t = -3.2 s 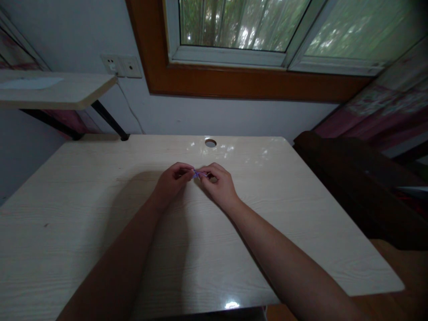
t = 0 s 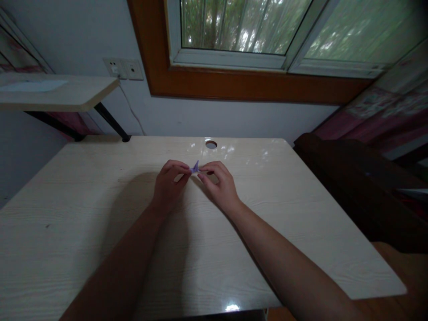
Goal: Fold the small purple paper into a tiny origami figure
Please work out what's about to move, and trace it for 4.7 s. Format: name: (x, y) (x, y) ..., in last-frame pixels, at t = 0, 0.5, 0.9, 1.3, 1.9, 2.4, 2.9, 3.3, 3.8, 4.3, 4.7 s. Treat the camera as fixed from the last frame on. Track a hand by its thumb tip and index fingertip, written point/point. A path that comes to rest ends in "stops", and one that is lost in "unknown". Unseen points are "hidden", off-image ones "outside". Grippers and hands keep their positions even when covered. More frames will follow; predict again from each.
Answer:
left hand: (190, 173)/(190, 174) (194, 177)/(195, 177) (199, 182)/(199, 179) (197, 177)/(196, 174) (197, 178)/(196, 177) (196, 179)/(197, 178) (195, 177)/(195, 176) (195, 177)/(195, 176) (194, 176)/(194, 175) stops
right hand: (201, 176)/(199, 171) (202, 175)/(200, 174) (204, 175)/(202, 174) (201, 176)/(198, 175) (202, 176)/(201, 178) (203, 176)/(202, 178) (202, 181)/(200, 180) (196, 181)/(200, 180) (200, 176)/(198, 175) stops

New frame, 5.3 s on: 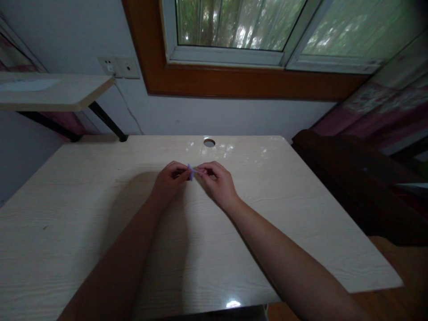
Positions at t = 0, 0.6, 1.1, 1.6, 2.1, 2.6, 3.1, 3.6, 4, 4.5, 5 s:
left hand: (191, 173)/(189, 173) (190, 174)/(189, 173) (192, 173)/(190, 173) (191, 171)/(189, 173) (190, 170)/(187, 173) (190, 171)/(188, 174) (189, 168)/(191, 172) (181, 166)/(179, 160) (185, 167)/(186, 167) (190, 171)/(189, 170) (190, 174)/(189, 172)

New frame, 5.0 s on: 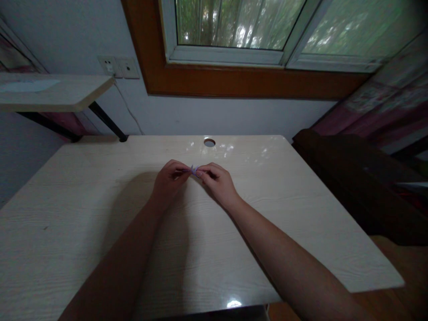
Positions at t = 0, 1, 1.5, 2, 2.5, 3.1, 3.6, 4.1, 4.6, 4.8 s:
left hand: (190, 174)/(190, 172) (196, 177)/(195, 176) (193, 176)/(193, 177) (193, 176)/(193, 176) (194, 177)/(194, 176) (194, 176)/(192, 179) (193, 175)/(192, 177) (193, 176)/(191, 177) (190, 175)/(187, 180) (190, 176)/(187, 181)

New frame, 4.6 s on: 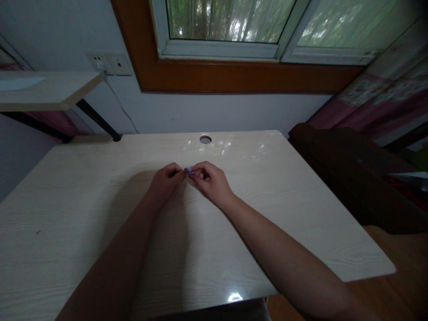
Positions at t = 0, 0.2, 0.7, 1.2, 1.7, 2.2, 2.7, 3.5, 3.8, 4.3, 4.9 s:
right hand: (190, 177)/(192, 172) (192, 176)/(189, 174) (193, 177)/(187, 174) (193, 176)/(187, 174) (194, 173)/(192, 173) (194, 176)/(192, 176) (194, 175)/(192, 177) (194, 176)/(192, 176) (194, 176)/(192, 176) (195, 176)/(193, 177) (206, 164)/(204, 166)

